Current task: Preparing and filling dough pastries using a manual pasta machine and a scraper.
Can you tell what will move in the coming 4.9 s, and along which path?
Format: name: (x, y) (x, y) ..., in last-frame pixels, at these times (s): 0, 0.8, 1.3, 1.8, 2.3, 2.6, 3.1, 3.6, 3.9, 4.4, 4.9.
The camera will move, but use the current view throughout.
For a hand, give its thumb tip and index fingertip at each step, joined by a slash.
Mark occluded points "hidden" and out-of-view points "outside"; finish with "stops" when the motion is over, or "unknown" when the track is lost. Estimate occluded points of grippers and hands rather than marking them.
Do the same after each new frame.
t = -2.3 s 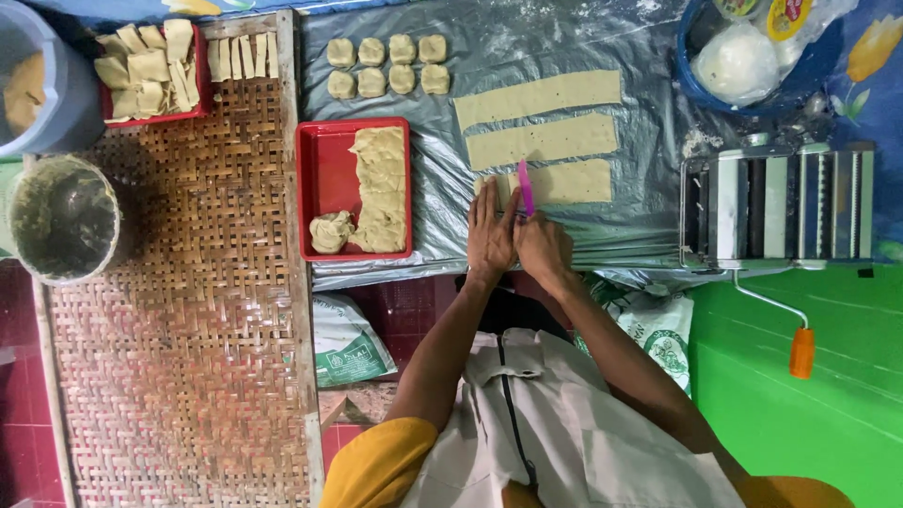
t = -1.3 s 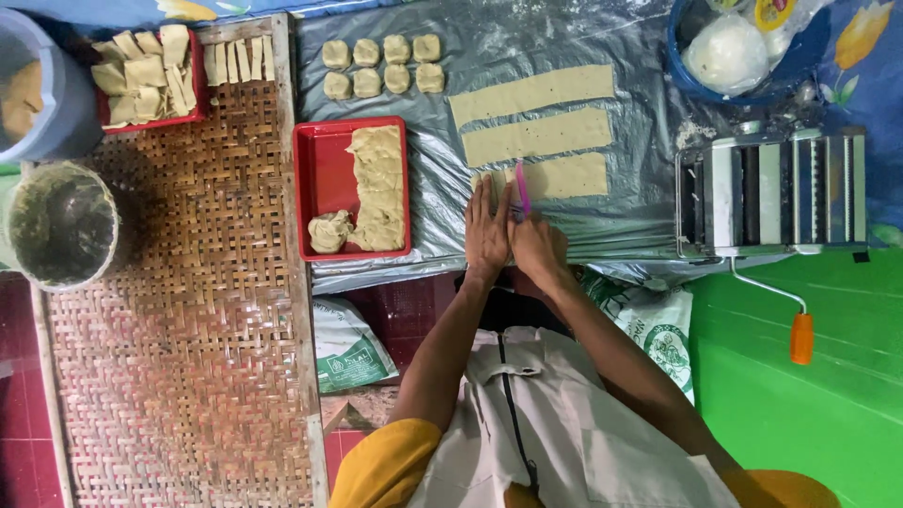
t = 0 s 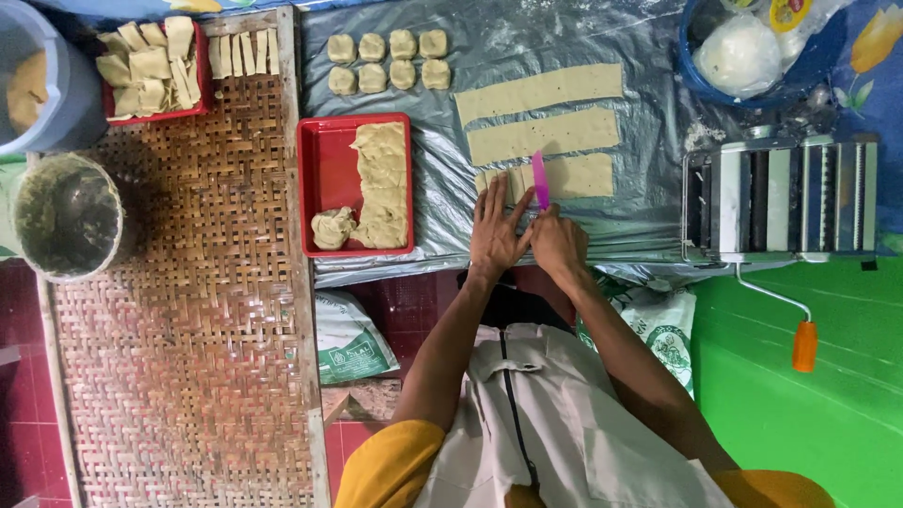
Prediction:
pink plastic knife: (540, 183) (541, 179) (549, 216) (548, 187) (544, 191) (542, 184) (555, 184) (552, 183) (549, 179) (551, 186) (553, 194)
right hand: (539, 218)/(550, 219) (537, 217)/(551, 211) (547, 251)/(557, 250) (551, 216)/(556, 227) (550, 220)/(554, 228) (536, 216)/(549, 222) (555, 217)/(559, 224) (545, 217)/(557, 224) (540, 215)/(555, 219) (542, 225)/(556, 225) (548, 238)/(555, 240)

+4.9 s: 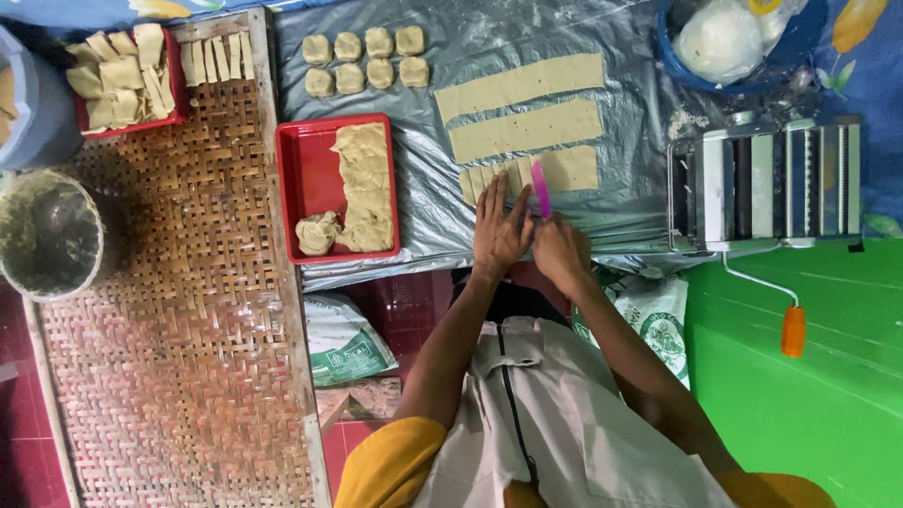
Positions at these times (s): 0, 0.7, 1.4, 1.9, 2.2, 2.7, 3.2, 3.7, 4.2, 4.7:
pink plastic knife: (540, 190) (550, 174) (548, 174) (548, 170) (548, 168) (558, 200) (549, 171) (563, 171) stops
left hand: (530, 213)/(531, 185) (542, 222)/(539, 188) (543, 223)/(540, 186) (535, 217)/(534, 184) (533, 217)/(534, 183) (535, 213)/(533, 183) (533, 215)/(532, 184) (541, 218)/(545, 187) (552, 221)/(555, 189) (551, 221)/(555, 189)
right hand: (537, 235)/(545, 236) (550, 208)/(559, 215) (550, 210)/(556, 211) (544, 205)/(554, 212) (547, 206)/(556, 210) (558, 237)/(567, 246) (548, 206)/(557, 210) (566, 203)/(571, 209) (566, 202)/(573, 207) (563, 202)/(573, 200)

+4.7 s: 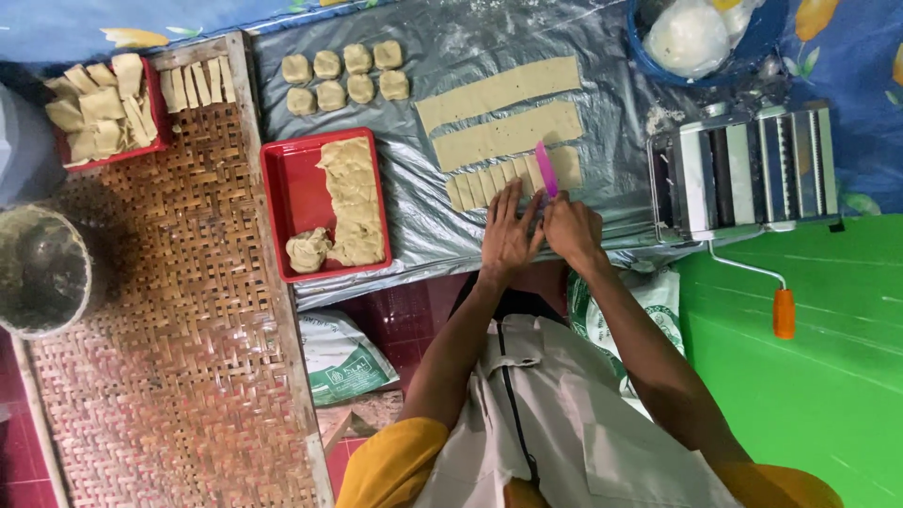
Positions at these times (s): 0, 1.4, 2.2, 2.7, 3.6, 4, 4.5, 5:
pink plastic knife: (547, 171) (559, 207) (556, 168) (554, 168) (570, 203) (570, 163) stops
right hand: (551, 203)/(562, 200) (564, 239)/(570, 244) (563, 200)/(569, 204) (554, 202)/(562, 205) (580, 234)/(583, 241) (570, 195)/(577, 203) (567, 198)/(575, 205) (566, 201)/(573, 211)

